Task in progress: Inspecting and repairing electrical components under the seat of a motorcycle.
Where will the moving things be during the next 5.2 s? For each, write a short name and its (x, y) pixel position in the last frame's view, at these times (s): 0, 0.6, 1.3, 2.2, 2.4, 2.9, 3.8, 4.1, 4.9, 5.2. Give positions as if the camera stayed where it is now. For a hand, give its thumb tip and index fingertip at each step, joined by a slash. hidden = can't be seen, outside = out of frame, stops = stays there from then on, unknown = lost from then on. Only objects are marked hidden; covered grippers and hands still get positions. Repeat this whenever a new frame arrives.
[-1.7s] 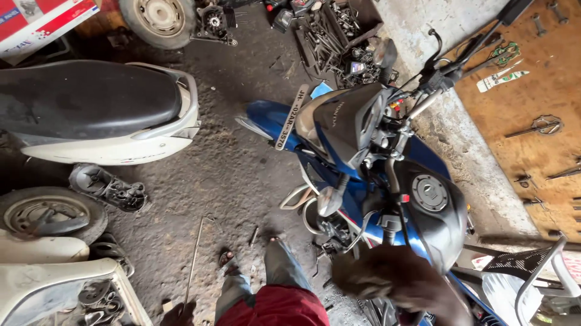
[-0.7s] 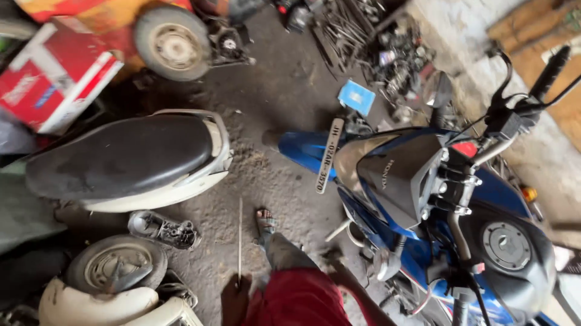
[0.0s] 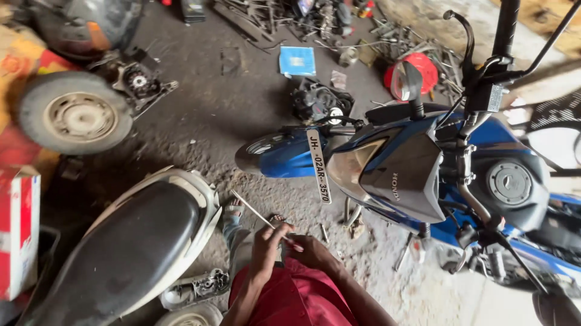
long screwdriver with red handle: (270, 225) (301, 242) (288, 225) outside (292, 306) (268, 214) (268, 204) stops
left hand: (282, 226)/(291, 229) (283, 210)/(294, 221) (295, 240)/(296, 249) (244, 205)/(242, 204) (271, 188)/(268, 189) (300, 181)/(304, 186) (305, 190)/(307, 193) (302, 188)/(305, 191) (307, 191)/(305, 193) (305, 192)/(303, 194)
right hand: (292, 252)/(289, 242) (318, 262)/(325, 265) (285, 264)/(291, 256) outside (289, 322)/(287, 322) (254, 225)/(259, 228) (248, 207)/(261, 213) (248, 213)/(268, 211) (252, 210)/(257, 211) (253, 210)/(256, 211)

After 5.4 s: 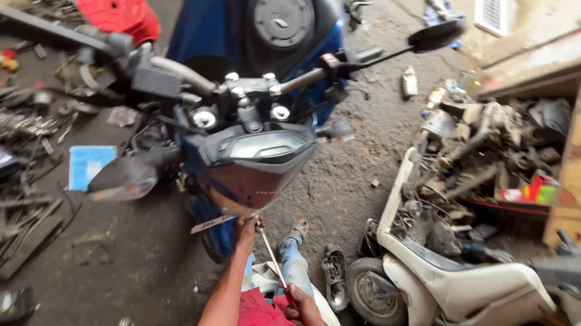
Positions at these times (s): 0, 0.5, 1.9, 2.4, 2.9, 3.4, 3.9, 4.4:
long screwdriver with red handle: (277, 268) (270, 290) (235, 295) (247, 279) (248, 277) (245, 276) (241, 268) (254, 279)
left hand: (258, 216)/(259, 217) (240, 242)/(241, 237) (206, 241)/(209, 231) (215, 237)/(217, 228) (222, 224)/(225, 223) (225, 224)/(226, 225) (214, 228)/(208, 231) (186, 235)/(177, 230)
right hand: (293, 286)/(282, 285) (286, 319)/(280, 317) outside/(250, 315) unknown

